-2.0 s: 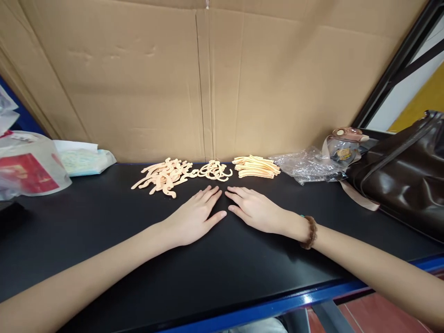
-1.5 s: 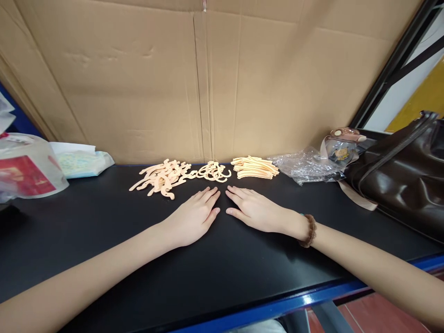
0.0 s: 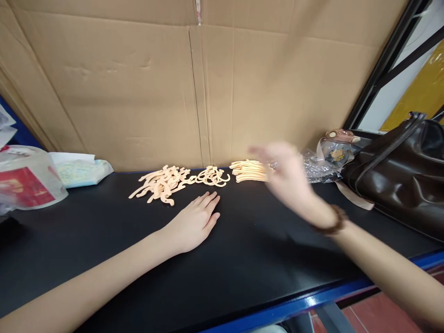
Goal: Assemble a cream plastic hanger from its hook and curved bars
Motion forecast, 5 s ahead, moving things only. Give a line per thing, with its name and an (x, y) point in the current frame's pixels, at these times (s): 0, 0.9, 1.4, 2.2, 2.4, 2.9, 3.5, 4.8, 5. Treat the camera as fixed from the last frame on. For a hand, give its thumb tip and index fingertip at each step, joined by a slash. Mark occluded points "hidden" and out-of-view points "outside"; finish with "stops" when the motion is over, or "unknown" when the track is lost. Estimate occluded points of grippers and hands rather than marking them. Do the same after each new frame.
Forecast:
cream hanger arm with notched end: (163, 196) (163, 196) (163, 196) (163, 196) (163, 196) (163, 196) (186, 186) (226, 233) (226, 233)
left hand: (218, 214)/(219, 198) (218, 215)/(219, 199) (218, 215)/(219, 200) (210, 220)/(213, 203) (175, 204)/(188, 199) (159, 190)/(172, 190) (190, 187)/(188, 193) (172, 198)/(176, 177) (177, 198)/(176, 178)

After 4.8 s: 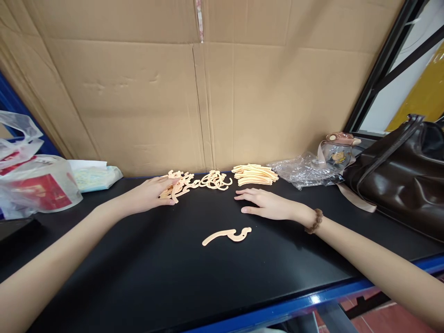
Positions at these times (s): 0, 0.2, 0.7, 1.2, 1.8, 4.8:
cream hanger arm with notched end: hidden hidden (178, 189) (231, 227) stops
cream plastic hanger hook: hidden hidden hidden hidden (224, 179) (230, 208)
left hand: (177, 201)/(181, 181) (181, 201)/(181, 182) (187, 199)/(185, 180) (227, 254)/(238, 219) (221, 230)/(237, 215) unknown
right hand: (242, 211)/(234, 198) (241, 211)/(234, 198) (242, 211)/(234, 198) (241, 211)/(234, 199) (224, 182)/(228, 183) (273, 174)/(272, 176)

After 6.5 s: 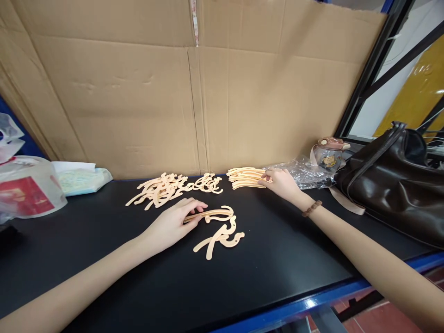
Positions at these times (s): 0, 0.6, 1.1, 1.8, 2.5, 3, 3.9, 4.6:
cream curved bar: (210, 213) (212, 212) (212, 212) (213, 200) (217, 198) stops
cream curved bar: (250, 178) (236, 181) (215, 206) (212, 195) (216, 193) stops
left hand: (201, 216)/(207, 212) (204, 214)/(207, 207) (195, 218)/(204, 204) (195, 205)/(200, 197) (197, 208)/(204, 198) (199, 210)/(205, 205) (204, 208)/(207, 208) (202, 206)/(208, 201)
right hand: (262, 179)/(263, 180) (253, 178)/(256, 186) (232, 206)/(235, 207) (231, 208)/(227, 194) (231, 204)/(230, 192) (231, 207)/(228, 193) (232, 199)/(234, 197) (232, 200)/(233, 198)

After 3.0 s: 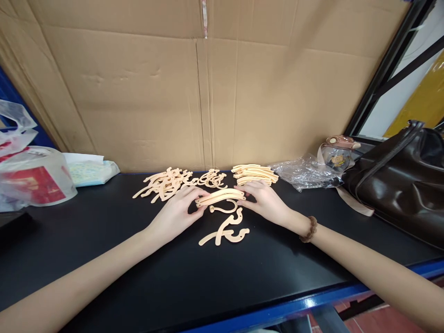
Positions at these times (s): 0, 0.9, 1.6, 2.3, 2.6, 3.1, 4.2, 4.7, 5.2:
right hand: (236, 203)/(233, 189) (237, 195)/(240, 193) (237, 196)/(238, 194) (237, 195)/(239, 196) (237, 198)/(241, 199) (237, 198)/(235, 195) stops

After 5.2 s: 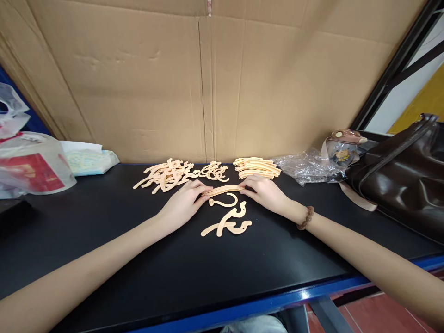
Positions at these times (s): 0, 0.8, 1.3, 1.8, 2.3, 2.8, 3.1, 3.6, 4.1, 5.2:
cream plastic hanger hook: (226, 200) (226, 200) (226, 200) (226, 200) (225, 202) (236, 173) (244, 173) (243, 178) (241, 179) (237, 191)
cream curved bar: (223, 187) (224, 187) (224, 188) (216, 190) (221, 190) (220, 191) (221, 195) (205, 187) (200, 177) (209, 193)
left hand: (212, 193)/(214, 192) (210, 194)/(213, 191) (209, 194)/(213, 192) (211, 194)/(214, 194) (209, 193)/(211, 191) (206, 191)/(204, 195) (202, 180)/(202, 188) (177, 157)/(185, 174) (191, 168)/(190, 170) (209, 186)/(204, 191)

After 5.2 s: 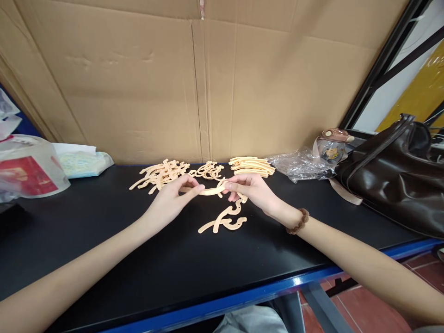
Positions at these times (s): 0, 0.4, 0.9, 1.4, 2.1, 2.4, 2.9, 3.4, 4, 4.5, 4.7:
cream plastic hanger hook: (232, 190) (230, 200) (231, 201) (228, 188) (223, 185) (224, 186) (224, 191) (225, 194) (225, 194) (222, 191) (224, 188)
cream curved bar: (205, 191) (197, 201) (192, 201) (188, 205) (192, 203) (192, 203) (195, 205) (196, 208) (194, 207) (192, 207) (189, 205)
left hand: (205, 186)/(200, 191) (215, 203)/(212, 200) (211, 204)/(208, 205) (205, 210)/(206, 206) (215, 207)/(203, 210) (215, 208)/(203, 211) (215, 210)/(207, 212) (218, 214)/(217, 212) (216, 215)/(211, 217) (216, 213)/(209, 215) (214, 208)/(212, 207)
right hand: (224, 186)/(223, 188) (217, 196)/(214, 199) (219, 192)/(215, 198) (226, 183)/(227, 180) (224, 190)/(224, 173) (222, 192)/(221, 181) (219, 200)/(224, 191) (221, 202)/(225, 193) (222, 200)/(226, 190) (224, 198)/(222, 187) (223, 195)/(226, 186)

